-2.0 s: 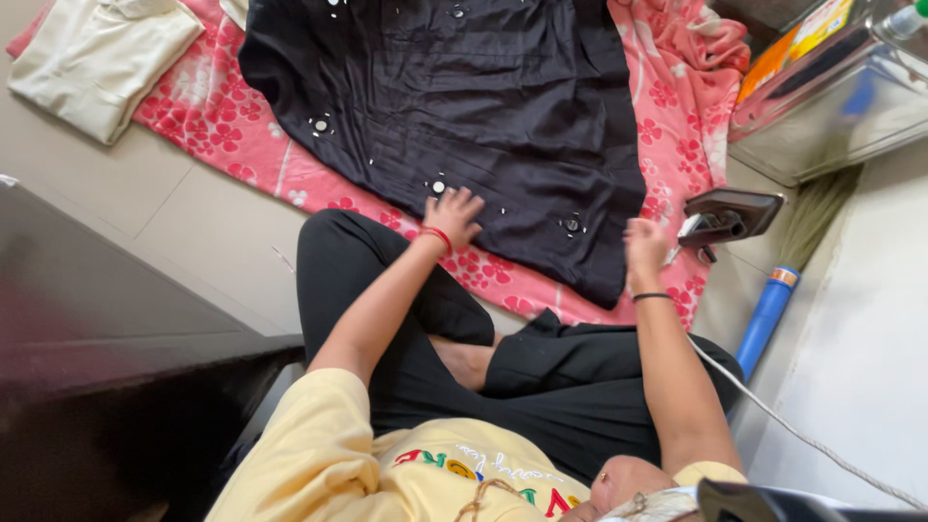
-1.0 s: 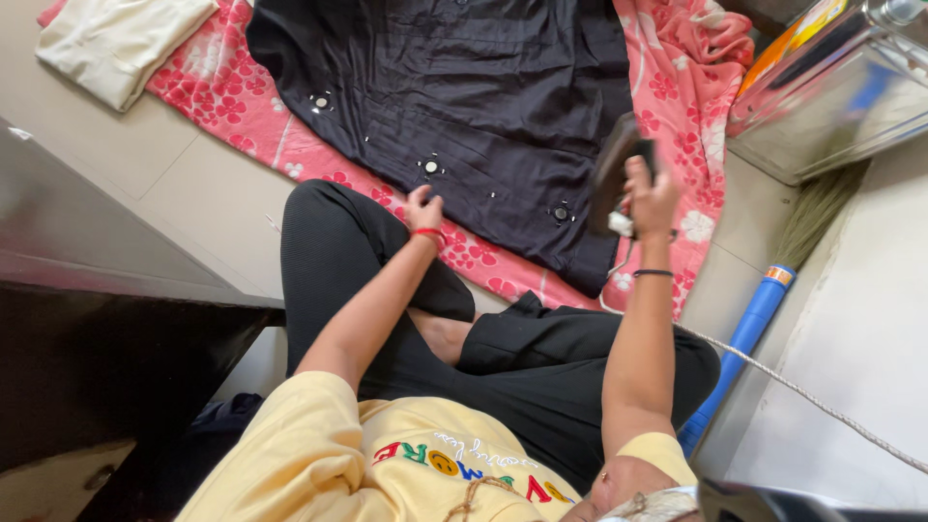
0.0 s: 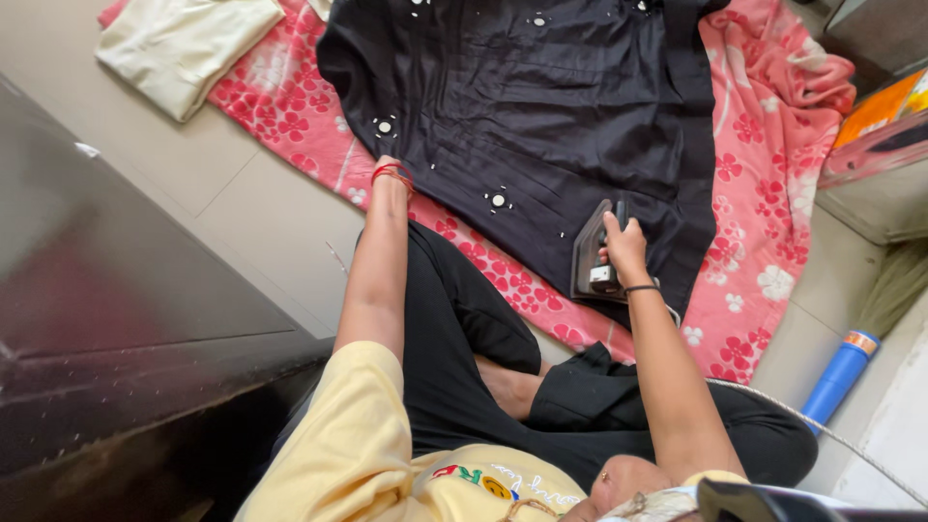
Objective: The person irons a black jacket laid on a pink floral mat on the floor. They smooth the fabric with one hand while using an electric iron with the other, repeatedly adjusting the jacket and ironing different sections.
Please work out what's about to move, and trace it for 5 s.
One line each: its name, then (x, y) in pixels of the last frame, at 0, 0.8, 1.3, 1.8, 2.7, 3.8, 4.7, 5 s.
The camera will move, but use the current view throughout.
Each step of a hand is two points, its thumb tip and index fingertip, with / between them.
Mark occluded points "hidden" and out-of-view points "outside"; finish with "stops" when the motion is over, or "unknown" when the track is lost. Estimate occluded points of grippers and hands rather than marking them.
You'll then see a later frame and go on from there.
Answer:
electric iron: (603, 254) (526, 232) (504, 189) (477, 227) (418, 163) (422, 109) (456, 100) (455, 57)
black jacket: (536, 116) (529, 105) (512, 93) (511, 94) (501, 74) (477, 37) outside outside
left hand: (400, 148)/(400, 165) (352, 141)/(363, 150) (342, 137)/(355, 144) (332, 131)/(342, 135) (325, 133)/(346, 137) (324, 138)/(321, 124) (376, 51)/(380, 46) (359, 59)/(372, 61)
right hand: (607, 213)/(611, 226) (524, 205)/(535, 221) (509, 155)/(517, 171) (470, 213)/(483, 220) (418, 129)/(432, 145) (408, 96)/(427, 85) (451, 81)/(467, 85) (447, 29)/(464, 39)

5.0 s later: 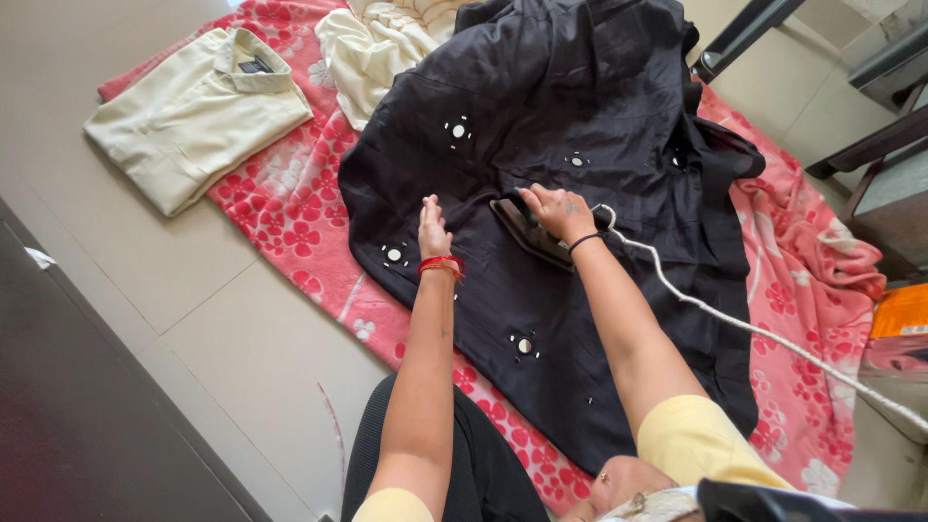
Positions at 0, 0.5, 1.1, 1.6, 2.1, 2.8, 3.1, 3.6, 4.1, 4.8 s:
electric iron: (534, 229) (513, 261) (498, 215) (595, 248) (543, 224) (529, 223) (527, 224) (521, 273) (496, 254) (490, 225)
left hand: (425, 202)/(433, 198) (426, 195)/(431, 187) (426, 192)/(436, 184) (433, 194)/(435, 188) (434, 187)/(439, 181) (435, 186)/(443, 181) (438, 185)/(444, 181) (427, 171)/(426, 161) (474, 505)/outside (526, 466)/(529, 457)
right hand: (523, 193)/(535, 201) (496, 237)/(509, 239) (483, 181)/(494, 185) (599, 199)/(604, 213) (541, 173)/(545, 187) (543, 254)/(552, 194) (531, 241)/(549, 192) (501, 241)/(527, 253) (474, 221)/(504, 233) (470, 188)/(499, 203)

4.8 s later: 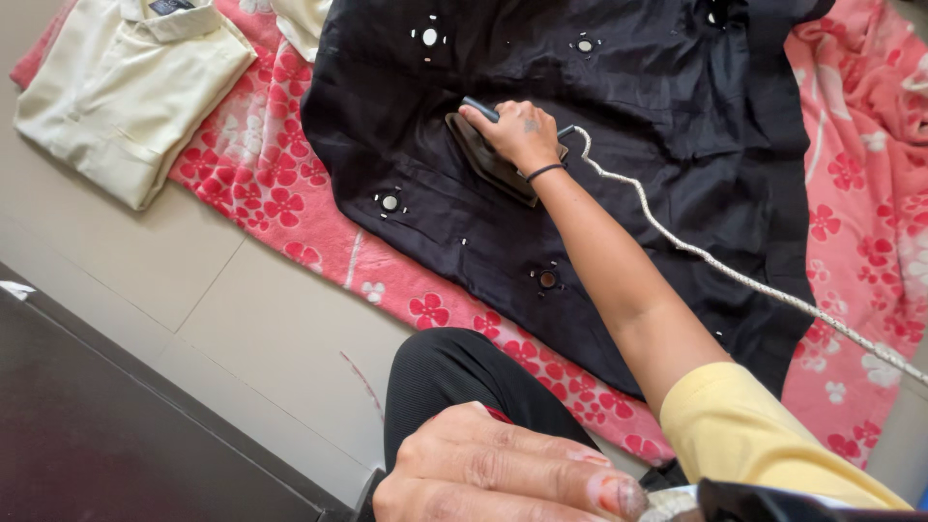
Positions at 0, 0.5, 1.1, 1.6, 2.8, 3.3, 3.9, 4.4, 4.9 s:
electric iron: (493, 151) (523, 156) (550, 219) (500, 170) (526, 145) (655, 183) (659, 190) (654, 174) (631, 186)
left hand: (574, 519)/(576, 503) (437, 294)/(461, 258) (447, 119)/(443, 109) (409, 142)/(409, 136) (426, 129)/(433, 122) (482, 120)/(471, 107) (550, 146)/(528, 119) (540, 143)/(516, 119) (537, 140)/(510, 116)
right hand: (464, 110)/(500, 122) (502, 112)/(533, 133) (520, 202)/(535, 195) (463, 149)/(501, 151) (497, 103)/(523, 116) (666, 124)/(674, 154) (665, 138)/(663, 172) (667, 117)/(656, 149) (637, 130)/(631, 166)

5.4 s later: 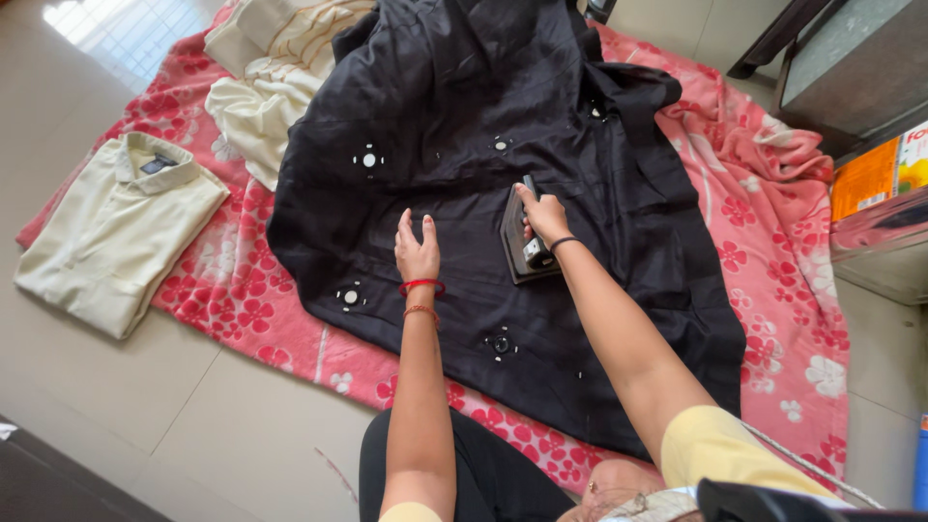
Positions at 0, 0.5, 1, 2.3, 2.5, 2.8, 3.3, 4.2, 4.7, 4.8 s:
electric iron: (529, 233) (498, 225) (470, 243) (556, 267) (613, 298) (684, 334) (836, 305) (842, 347) stops
black jacket: (493, 203) (493, 203) (493, 203) (493, 203) (493, 203) (493, 203) (493, 203) (513, 193) (516, 204) (517, 202)
left hand: (427, 218)/(406, 209) (405, 216)/(394, 212) (376, 230)/(363, 224) (475, 255)/(457, 239) (546, 300)/(530, 279) (595, 365)/(585, 329) (591, 362)/(584, 332) (448, 317)/(400, 331) (424, 327)/(409, 304) (411, 332)/(401, 319)
right hand: (517, 184)/(524, 215) (485, 176)/(495, 206) (448, 197)/(464, 227) (541, 225)/(555, 256) (603, 253)/(613, 287) (678, 289)/(687, 320) (837, 302)/(844, 299) (760, 351)/(801, 358) (763, 392)/(772, 355) (761, 406)/(766, 368)

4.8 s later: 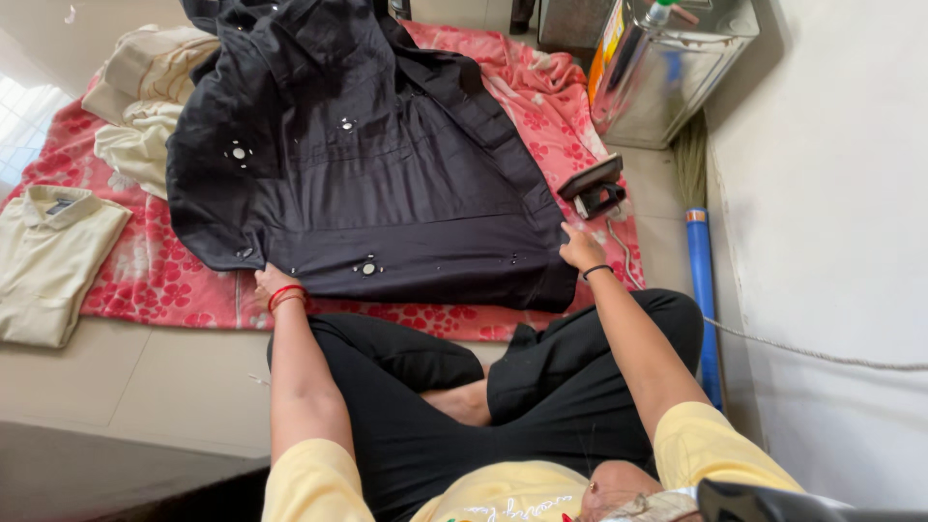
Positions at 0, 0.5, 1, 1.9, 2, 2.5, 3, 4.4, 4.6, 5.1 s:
electric iron: (593, 188) (593, 188) (593, 188) (593, 188) (593, 188) (593, 188) (593, 188) (580, 159) (552, 158) (485, 249)
black jacket: (351, 157) (352, 163) (341, 166) (336, 155) (338, 151) (335, 138) (329, 141) (343, 173) stops
left hand: (278, 273)/(269, 266) (267, 285)/(241, 283) (453, 161)/(464, 153) (442, 67)/(440, 70) (463, 59)/(463, 60) (472, 58)/(472, 57) (506, 101)/(489, 83) (443, 273)/(421, 245) (439, 270)/(416, 244) (394, 247)/(376, 232)
right hand: (562, 247)/(560, 221) (560, 266)/(571, 247) (540, 244)/(552, 217) (544, 240)/(544, 229) (544, 241)/(545, 231) (546, 239)/(548, 228) (544, 239)/(546, 229) (572, 165)/(595, 158) (544, 160)/(560, 146) (465, 228)/(480, 230)

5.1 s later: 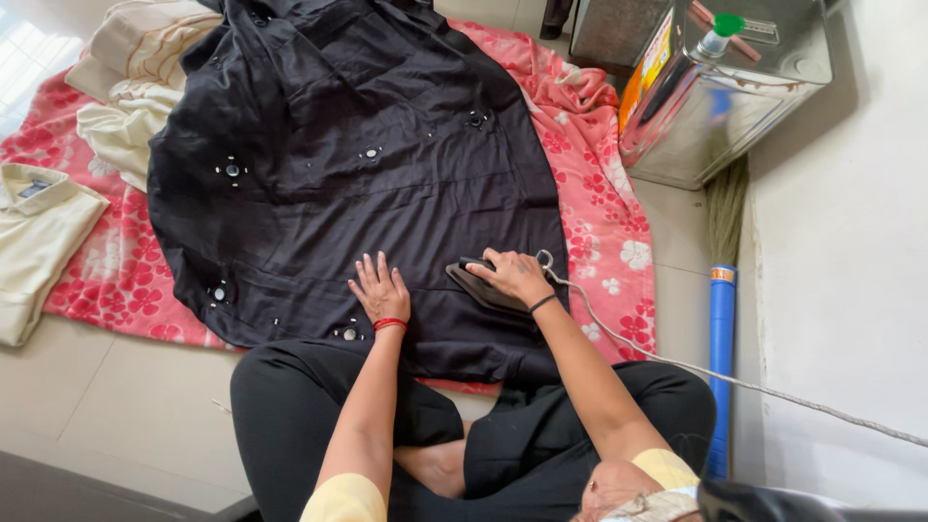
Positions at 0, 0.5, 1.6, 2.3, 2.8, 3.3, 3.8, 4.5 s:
electric iron: (490, 284) (503, 248) (455, 229) (509, 216) (507, 210) (502, 201) (493, 213) (471, 192)
left hand: (396, 271)/(379, 253) (397, 269)/(374, 250) (351, 223)/(353, 223) (387, 230)/(384, 225) (425, 190)/(422, 191) (423, 186)/(420, 180) (393, 175)/(390, 176) (406, 174)/(405, 174)
right hand: (472, 266)/(488, 266) (488, 213)/(512, 225) (433, 218)/(455, 215) (498, 172)/(521, 191) (498, 165)/(510, 199) (493, 156)/(505, 188) (480, 176)/(496, 208) (459, 149)/(478, 174)

